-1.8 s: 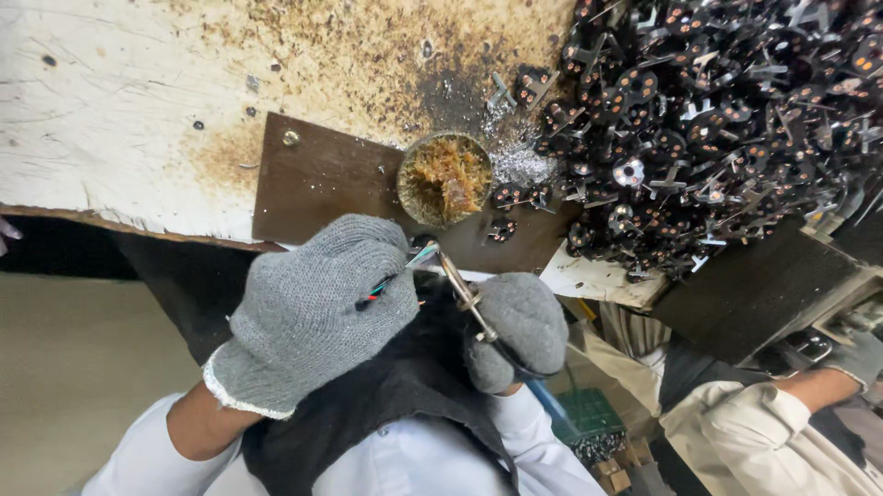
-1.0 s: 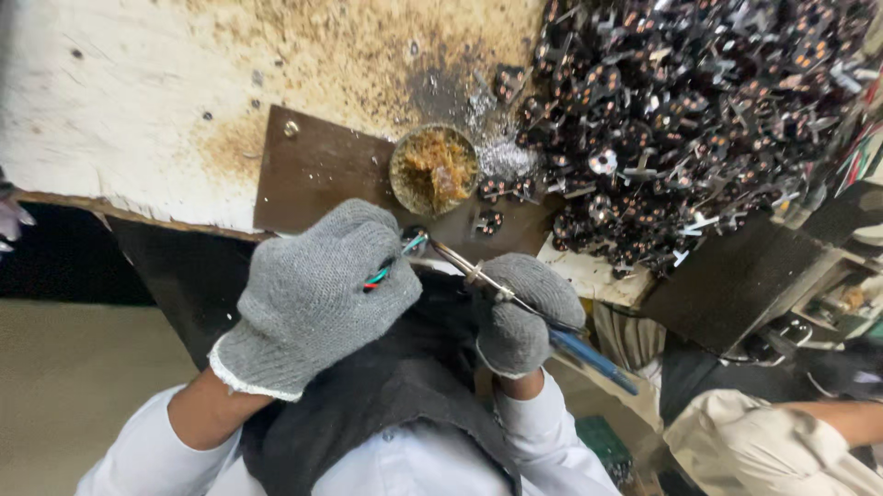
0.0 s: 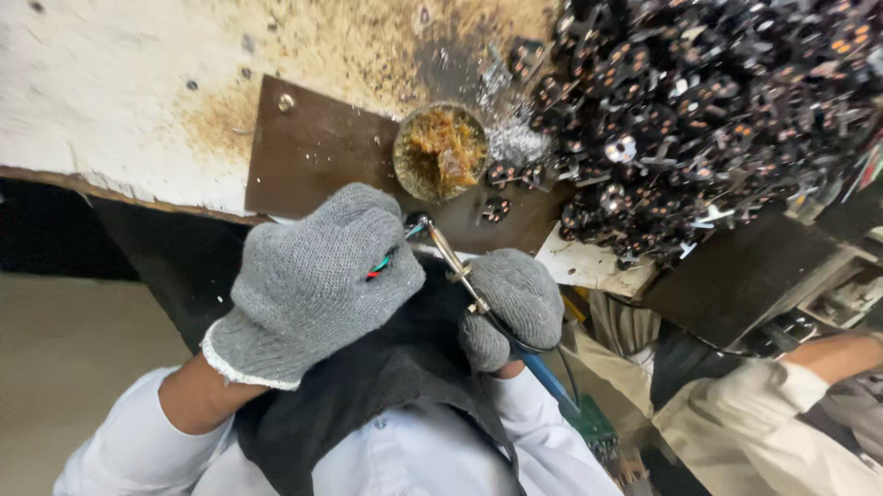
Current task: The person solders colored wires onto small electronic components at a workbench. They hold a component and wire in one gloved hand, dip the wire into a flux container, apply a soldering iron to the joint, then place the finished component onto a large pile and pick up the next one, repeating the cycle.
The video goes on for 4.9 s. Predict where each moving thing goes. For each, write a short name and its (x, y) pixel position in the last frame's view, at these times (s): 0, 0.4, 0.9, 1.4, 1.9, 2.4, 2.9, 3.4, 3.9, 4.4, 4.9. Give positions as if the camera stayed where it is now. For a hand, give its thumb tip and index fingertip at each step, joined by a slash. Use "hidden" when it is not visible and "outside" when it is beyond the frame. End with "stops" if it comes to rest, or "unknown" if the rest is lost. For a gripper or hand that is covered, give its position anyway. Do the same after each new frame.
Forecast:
blue-handled soldering iron: (497, 325) (503, 316) (521, 301) (543, 289) (581, 293) (458, 273) (539, 296) (518, 304) (505, 292) (519, 271) (511, 277)
black cable with colored wires: (378, 267) (378, 266) (380, 262) (380, 257) (378, 258) (378, 260) (395, 259) (442, 302) (428, 287) (432, 249) (429, 207)
small round black component: (418, 223) (418, 223) (418, 223) (418, 223) (418, 223) (421, 223) (423, 224) (434, 231) (443, 238) (453, 245) (451, 230)
left hand: (409, 252)/(391, 237) (413, 249)/(391, 239) (414, 247)/(392, 233) (413, 242)/(394, 232) (412, 239)/(388, 235) (411, 250)/(386, 239) (408, 292)/(405, 252) (443, 340)/(440, 316) (430, 319)/(429, 297) (432, 271)/(421, 243) (431, 234)/(411, 228)
right hand: (465, 300)/(473, 276) (470, 302)/(472, 272) (480, 286)/(477, 262) (514, 289)/(503, 273) (560, 288)/(560, 267) (465, 276)/(440, 259) (478, 294)/(484, 265) (449, 316)/(521, 263) (444, 289)/(505, 255) (458, 244)/(496, 238) (459, 247)/(465, 230)

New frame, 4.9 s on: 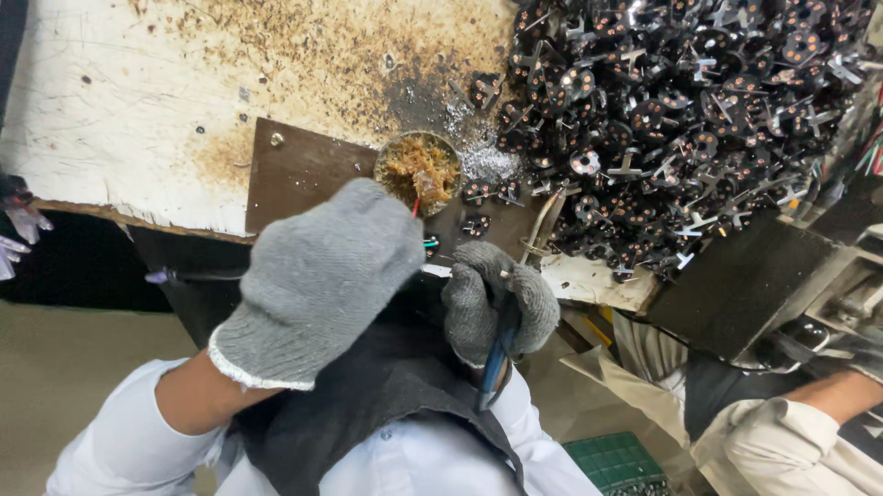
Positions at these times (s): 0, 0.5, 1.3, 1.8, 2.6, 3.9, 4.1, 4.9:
blue-handled soldering iron: (513, 298) (454, 293) (457, 298) (517, 326) (517, 325) (511, 332) stops
black cable with colored wires: (414, 227) (408, 255) (400, 249) (394, 265) (390, 271) (399, 258) (399, 257) (401, 250)
small round black component: (430, 245) (427, 259) (404, 242) stops
left hand: (417, 252)/(398, 246) (395, 265)/(393, 253) (406, 273)/(393, 260) (413, 276)/(395, 270) (411, 278)/(392, 270) (410, 272)/(395, 263) (413, 276)/(396, 268) (404, 269)/(395, 260)
right hand: (461, 270)/(467, 254) (413, 262)/(438, 260) (414, 264)/(426, 252) (476, 305)/(485, 287) (480, 313)/(481, 288) (464, 311)/(469, 290) (470, 312)/(475, 292) (452, 311)/(454, 288)

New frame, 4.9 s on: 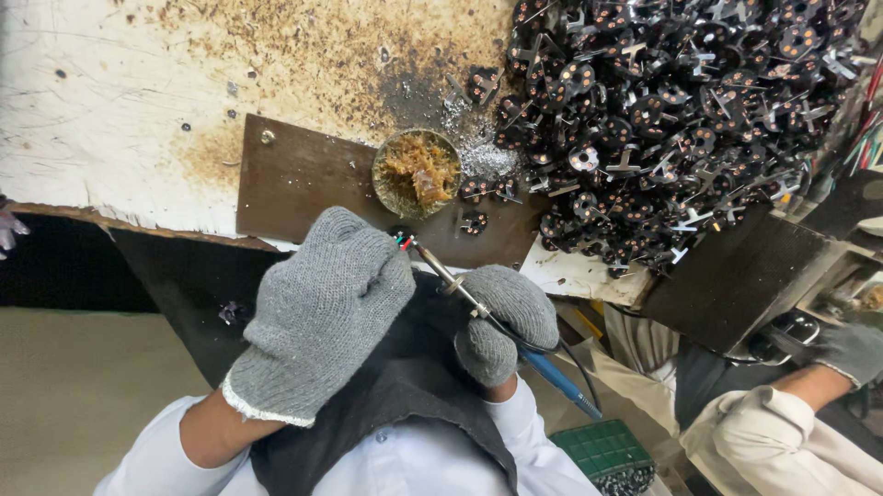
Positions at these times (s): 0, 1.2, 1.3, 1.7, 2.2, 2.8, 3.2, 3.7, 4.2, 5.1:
black cable with colored wires: (396, 248) (384, 261) (384, 263) (383, 261) (381, 260) (384, 261) (401, 239) stops
left hand: (400, 268)/(390, 259) (406, 249)/(390, 252) (405, 248)/(389, 251) (405, 245)/(388, 248) (404, 244)/(385, 252) (404, 246)/(387, 249) (402, 251)/(388, 254) (402, 254)/(387, 249) (405, 258)/(390, 253) (404, 262)/(389, 255)
right hand: (446, 307)/(448, 284) (447, 295)/(451, 268) (445, 296)/(447, 270) (443, 299)/(443, 275) (437, 303)/(443, 276) (459, 296)/(460, 283) (442, 316)/(440, 306) (449, 308)/(447, 300) (470, 300)/(466, 292) (458, 305)/(454, 299)

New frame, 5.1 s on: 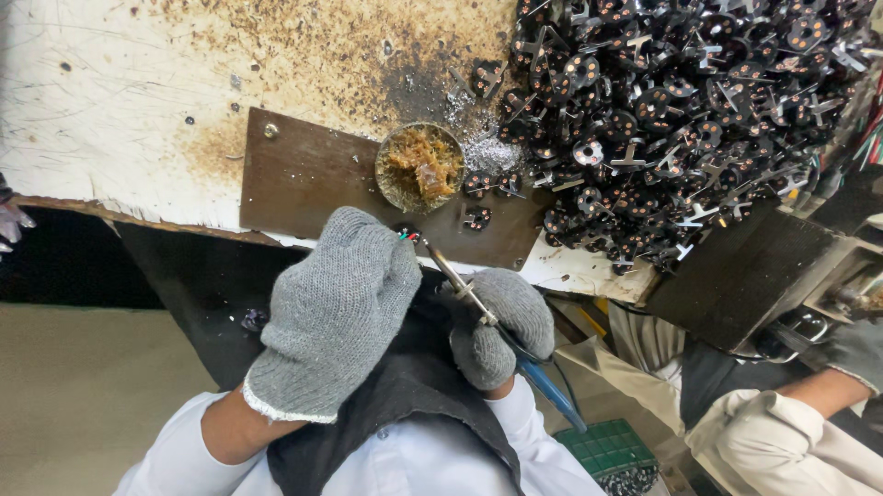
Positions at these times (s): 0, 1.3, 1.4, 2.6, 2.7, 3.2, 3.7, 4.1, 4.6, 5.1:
blue-handled soldering iron: (501, 331) (486, 338) (488, 337) (490, 330) (489, 331) (566, 330) (552, 315) (518, 275) (527, 277) (509, 267)
black cable with colored wires: (406, 237) (406, 239) (406, 238) (406, 237) (407, 237) (410, 236) (414, 234) (418, 227) (363, 216) (383, 217)
small round black component: (408, 233) (408, 233) (408, 233) (408, 233) (408, 233) (408, 233) (417, 236) (418, 231) (363, 219) (383, 216)
small round black component: (476, 218) (476, 218) (476, 218) (476, 218) (476, 218) (476, 218) (476, 218) (477, 221) (481, 223) (460, 209)
left hand: (408, 257)/(393, 250) (407, 267)/(392, 253) (406, 267)/(391, 253) (406, 267)/(393, 249) (405, 265)/(392, 250) (407, 259)/(389, 248) (414, 253)/(395, 249) (415, 240)/(394, 245) (359, 223)/(342, 228) (383, 232)/(363, 230)
right hand: (461, 301)/(457, 295) (440, 304)/(439, 279) (447, 302)/(447, 276) (453, 311)/(454, 286) (452, 311)/(455, 286) (511, 299)/(522, 269) (541, 264)/(565, 241) (477, 233)/(535, 208) (490, 248)/(536, 242) (464, 232)/(524, 222)

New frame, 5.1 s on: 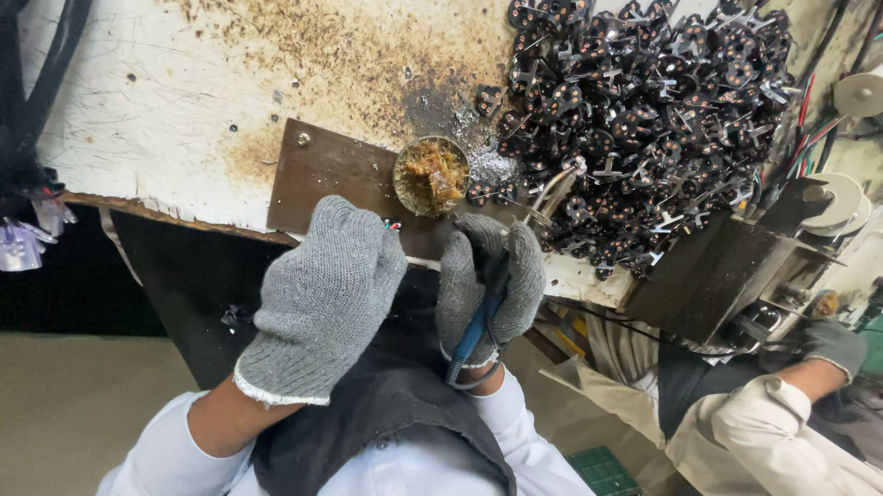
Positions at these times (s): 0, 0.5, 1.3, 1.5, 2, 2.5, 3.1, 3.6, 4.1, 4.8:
blue-handled soldering iron: (504, 273) (519, 269) (510, 286) (497, 293) (484, 293) (508, 286) (492, 278) (507, 279) (511, 287) (522, 280)
black cable with colored wires: (389, 227) (394, 227) (398, 239) (391, 254) (398, 246) (399, 245) (409, 239) stops
small round black component: (392, 225) (396, 226) (403, 235) (403, 238) (405, 238) (405, 238) (413, 233) stops
small round black component: (458, 220) (469, 212) (453, 243) hidden hidden hidden (464, 222) (480, 221) (471, 229) (465, 236)
left hand: (388, 241)/(370, 239) (394, 242)/(376, 241) (404, 251)/(385, 245) (402, 263)/(385, 249) (400, 261)/(387, 250) (401, 261)/(387, 250) (412, 259)/(393, 250) (419, 254)/(399, 245) stops
right hand: (461, 243)/(517, 231) (472, 237)/(539, 220) (465, 263)/(532, 246) (448, 270)/(491, 264) (433, 266)/(448, 252) (466, 255)/(533, 250) (461, 239)/(467, 226) (475, 239)/(482, 233) (478, 247)/(533, 239) (486, 253)/(554, 228)

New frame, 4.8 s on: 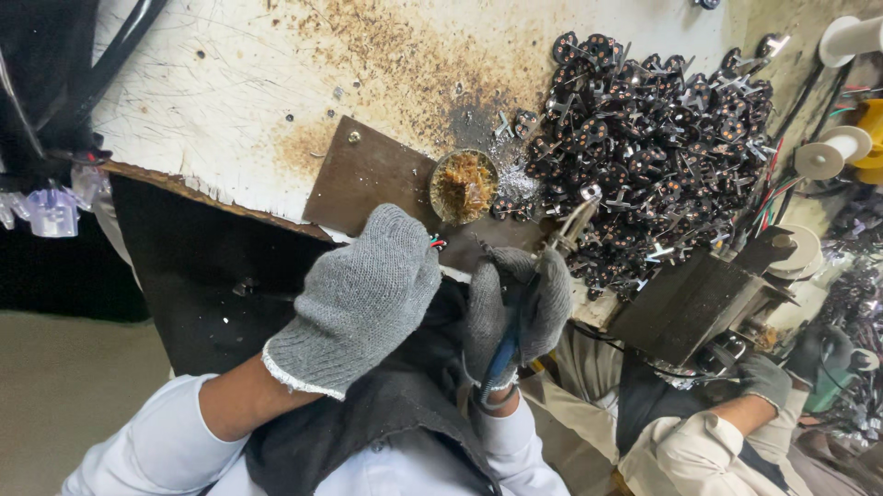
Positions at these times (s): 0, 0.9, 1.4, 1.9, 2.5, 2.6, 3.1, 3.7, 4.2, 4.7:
blue-handled soldering iron: (530, 295) (482, 293) (474, 279) (491, 290) (536, 311) (520, 285) (656, 333) (510, 325) (505, 318) (504, 317)
black cable with colored wires: (432, 244) (380, 235) (317, 264) hidden hidden hidden hidden hidden hidden hidden
small round black component: (437, 242) (405, 219) (370, 206) hidden hidden hidden hidden hidden hidden hidden
small round black component: (484, 248) (455, 238) stops
black cable with colored wires: hidden hidden hidden hidden hidden outside (388, 303) (438, 308) (437, 319) (433, 320)
left hand: (432, 263)/(417, 249) (390, 234)/(375, 237) (341, 268)/(319, 222) outside outside outside (397, 309)/(400, 290) (438, 319)/(436, 310) (434, 324)/(428, 308) (422, 320)/(423, 316)
right hand: (497, 266)/(565, 249) (478, 255)/(487, 234) (442, 252)/(446, 223) (473, 260)/(510, 244) (535, 270)/(548, 251) (506, 239)/(489, 244) (607, 344)/(593, 288) (463, 317)/(511, 281) (460, 315)/(505, 271) (451, 326)/(507, 274)

